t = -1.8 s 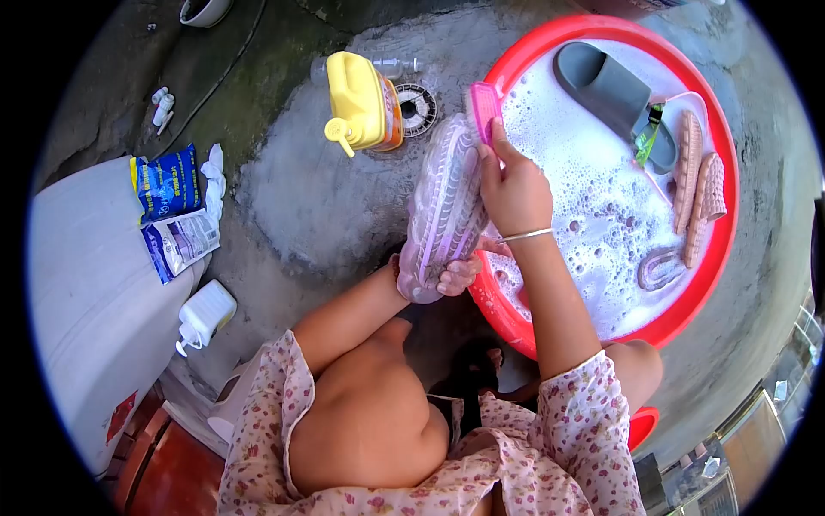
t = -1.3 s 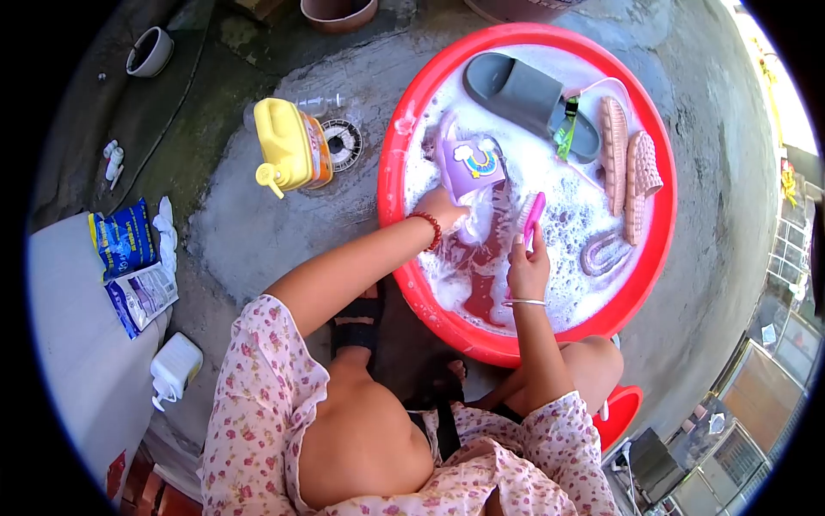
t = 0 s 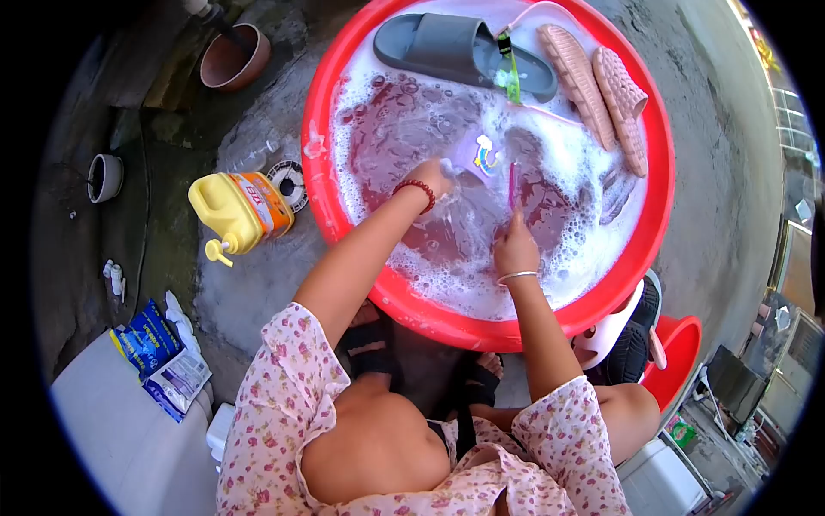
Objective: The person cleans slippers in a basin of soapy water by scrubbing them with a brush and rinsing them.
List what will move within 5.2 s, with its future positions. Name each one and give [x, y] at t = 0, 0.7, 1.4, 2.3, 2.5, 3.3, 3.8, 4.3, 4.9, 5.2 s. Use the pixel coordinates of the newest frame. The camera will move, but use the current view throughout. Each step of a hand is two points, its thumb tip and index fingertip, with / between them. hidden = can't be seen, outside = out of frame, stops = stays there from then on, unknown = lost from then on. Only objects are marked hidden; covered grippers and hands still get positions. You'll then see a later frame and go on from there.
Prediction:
purple rainbow slipper: [474, 161] [485, 209] [437, 162] [470, 190] [452, 173] [467, 171] [485, 199] [468, 182] [442, 168] [424, 162]
pink scrub brush: [513, 187] [538, 201] [444, 216] [493, 199] [453, 221] [462, 216] [501, 207] [462, 217] [448, 205] [465, 198]
left hand: [450, 183]/[437, 173] [477, 232]/[478, 210] [407, 160]/[438, 156] [435, 179]/[473, 181] [417, 168]/[464, 176] [424, 170]/[468, 177] [458, 189]/[488, 196] [425, 172]/[473, 184] [406, 170]/[466, 183] [439, 188]/[456, 186]
right hand: [501, 233]/[513, 207] [521, 213]/[518, 226] [452, 259]/[458, 231] [474, 212]/[487, 191] [445, 265]/[457, 240] [453, 250]/[473, 220] [487, 216]/[501, 193] [453, 258]/[466, 227] [449, 246]/[458, 214] [461, 241]/[477, 206]

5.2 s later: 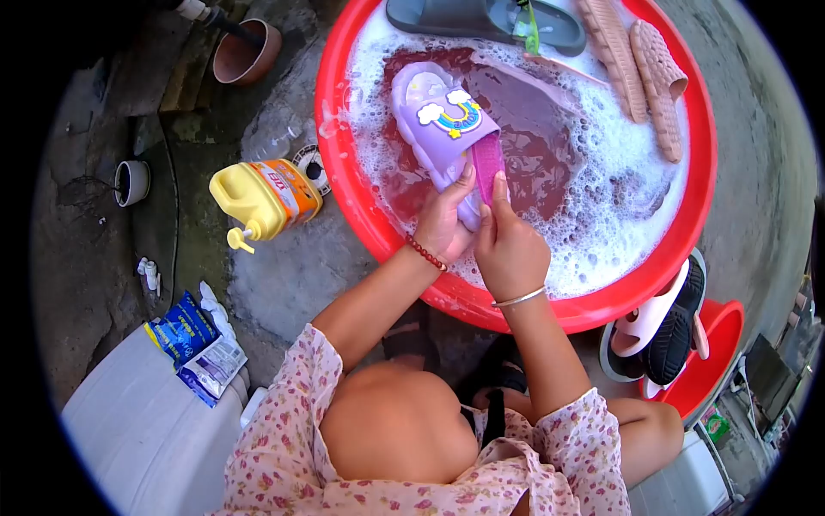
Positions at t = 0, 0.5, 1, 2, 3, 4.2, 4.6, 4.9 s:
purple rainbow slipper: [442, 133] [384, 123] [387, 115] [412, 129] [393, 106] [459, 144] [472, 151] [443, 112]
pink scrub brush: [489, 168] [441, 202] [474, 157] [503, 153] [498, 179] [506, 126] [521, 122] [558, 183]
left hand: [460, 159]/[479, 156] [392, 142]/[430, 141] [414, 137]/[448, 130] [449, 149]/[465, 137] [422, 117]/[445, 104] [446, 141]/[475, 132] [472, 154]/[482, 145] [452, 131]/[445, 124]
right hand: [487, 214]/[503, 176] [434, 259]/[451, 211] [466, 215]/[490, 167] [487, 207]/[517, 162] [475, 237]/[514, 186] [502, 195]/[522, 142] [521, 167]/[533, 131] [548, 206]/[549, 191]

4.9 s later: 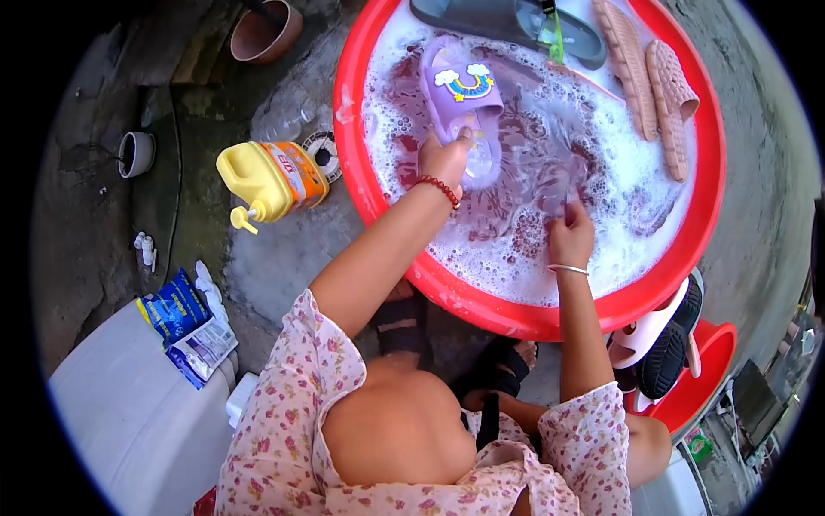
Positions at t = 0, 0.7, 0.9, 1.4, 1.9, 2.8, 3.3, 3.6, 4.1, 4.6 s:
purple rainbow slipper: [462, 110] [474, 126] [491, 129] [525, 143] [495, 189] [497, 203] [506, 184] [501, 195] [484, 209] [506, 209]
pink scrub brush: [567, 191] [547, 167] [539, 157] [503, 158] [531, 149] [513, 153] [560, 130] [468, 181] [512, 174] [476, 186]
left hand: [469, 130]/[462, 122] [459, 171]/[448, 134] [471, 168]/[469, 118] [479, 198]/[490, 151] [517, 198]/[510, 144] [503, 189]/[508, 143] [506, 175]/[516, 140] [497, 204]/[498, 185] [481, 203]/[464, 199] [469, 206]/[469, 187]
right hand: [556, 213]/[558, 198] [585, 205]/[581, 203] [542, 203]/[543, 178] [503, 216]/[518, 168] [543, 186]/[532, 157] [518, 211]/[535, 157] [553, 196]/[569, 151] [480, 239]/[489, 190] [515, 205]/[519, 184] [489, 234]/[493, 196]

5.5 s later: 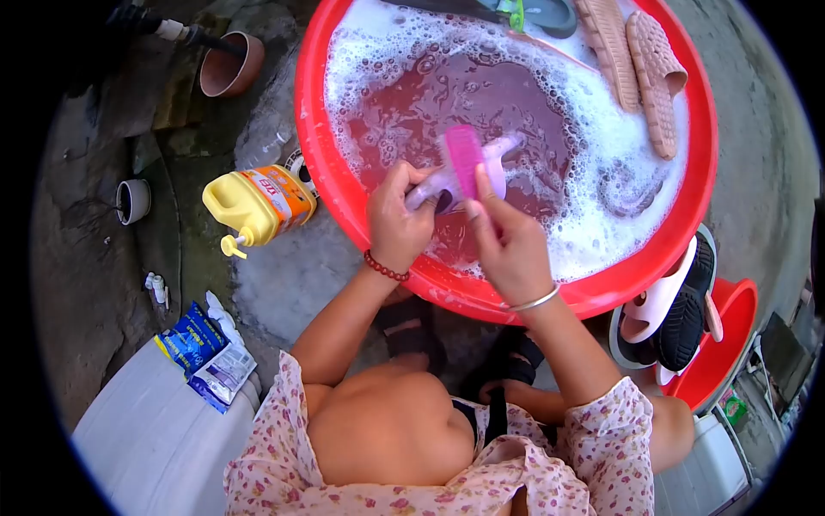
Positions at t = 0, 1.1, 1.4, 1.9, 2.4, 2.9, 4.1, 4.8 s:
purple rainbow slipper: [480, 170] [456, 184] [474, 177] [444, 205] [433, 206] [444, 171] [435, 198] [447, 186]
pink scrub brush: [464, 161] [472, 154] [434, 171] [480, 168] [451, 180] [395, 182] [472, 152] [518, 165]
left hand: [431, 193]/[423, 187] [434, 198]/[428, 193] [431, 198]/[419, 188] [426, 206]/[408, 207] [423, 210]/[431, 188] [402, 208]/[398, 184] [408, 214]/[410, 186] [422, 205]/[420, 177]
right hand: [470, 209]/[479, 172] [476, 197]/[485, 160] [449, 221]/[458, 180] [484, 199]/[492, 173] [449, 218]/[459, 196] [410, 229]/[415, 183] [470, 186]/[484, 153] [517, 182]/[530, 154]

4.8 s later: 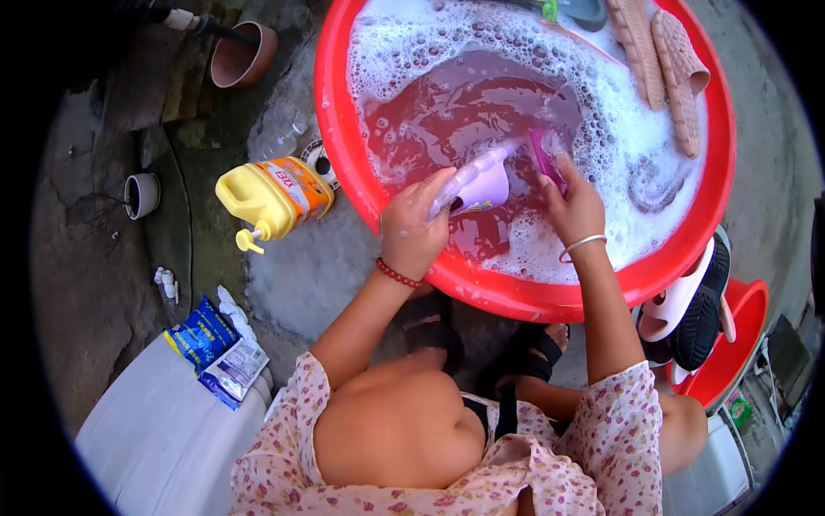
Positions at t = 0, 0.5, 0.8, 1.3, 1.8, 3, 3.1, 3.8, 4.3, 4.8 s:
purple rainbow slipper: [477, 181] [503, 132] [477, 155] [474, 156] [467, 167] [485, 153] [485, 153] [492, 160] [477, 178] [470, 176]
pink scrub brush: [545, 160] [485, 178] [503, 136] [491, 174] [477, 153] [455, 170] [446, 166] [454, 169] [523, 156] [507, 156]
left hand: [450, 200]/[450, 170] [457, 196]/[448, 176] [451, 195]/[447, 173] [442, 194]/[443, 158] [433, 197]/[435, 170] [436, 193]/[431, 164] [431, 197]/[426, 167] [435, 199]/[436, 175] [441, 185]/[439, 157] [449, 183]/[436, 157]
right hand: [544, 177]/[557, 149] [486, 224]/[494, 176] [516, 170]/[522, 131] [495, 215]/[512, 168] [479, 188]/[500, 146] [463, 206]/[482, 165] [454, 205]/[475, 164] [458, 212]/[482, 171] [522, 185]/[533, 161] [501, 182]/[525, 159]

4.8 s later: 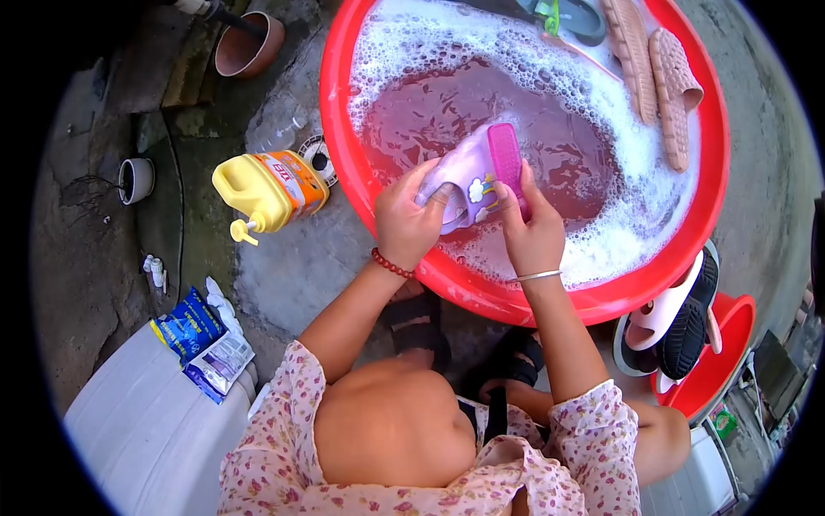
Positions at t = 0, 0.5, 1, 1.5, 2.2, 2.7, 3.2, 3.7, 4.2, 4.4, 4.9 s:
purple rainbow slipper: [467, 181] [486, 159] [497, 132] [496, 114] [532, 203] [578, 252] [678, 360] [588, 349] stops
pink scrub brush: [505, 163] [460, 193] [439, 178] [592, 158] [627, 205] [669, 240] [736, 339] [679, 347] [730, 167] [678, 113] [575, 72]
dark gray slipper: [545, 10] [545, 10] [545, 10] [545, 10] [545, 10] [545, 10] [545, 10] [515, 17] [449, 122] [502, 169] [472, 165]
left hand: [448, 185]/[437, 160] [456, 197]/[466, 143] [423, 164]/[460, 146] [464, 137]/[464, 115] [528, 285]/[549, 274] [540, 328]/[581, 315] [481, 0]/outside [482, 36]/[449, 23] [441, 162]/[409, 129] [472, 179]/[457, 150] [432, 160]/[432, 121]
right hand: [498, 188]/[522, 166] [470, 230]/[486, 181] [456, 221]/[466, 168] [578, 181]/[583, 182] [616, 209]/[601, 217] [644, 241]/[642, 259] [704, 374]/[711, 334] [666, 380]/[674, 366] [710, 182]/[700, 176] [653, 137]/[642, 132] [552, 103]/[544, 102]

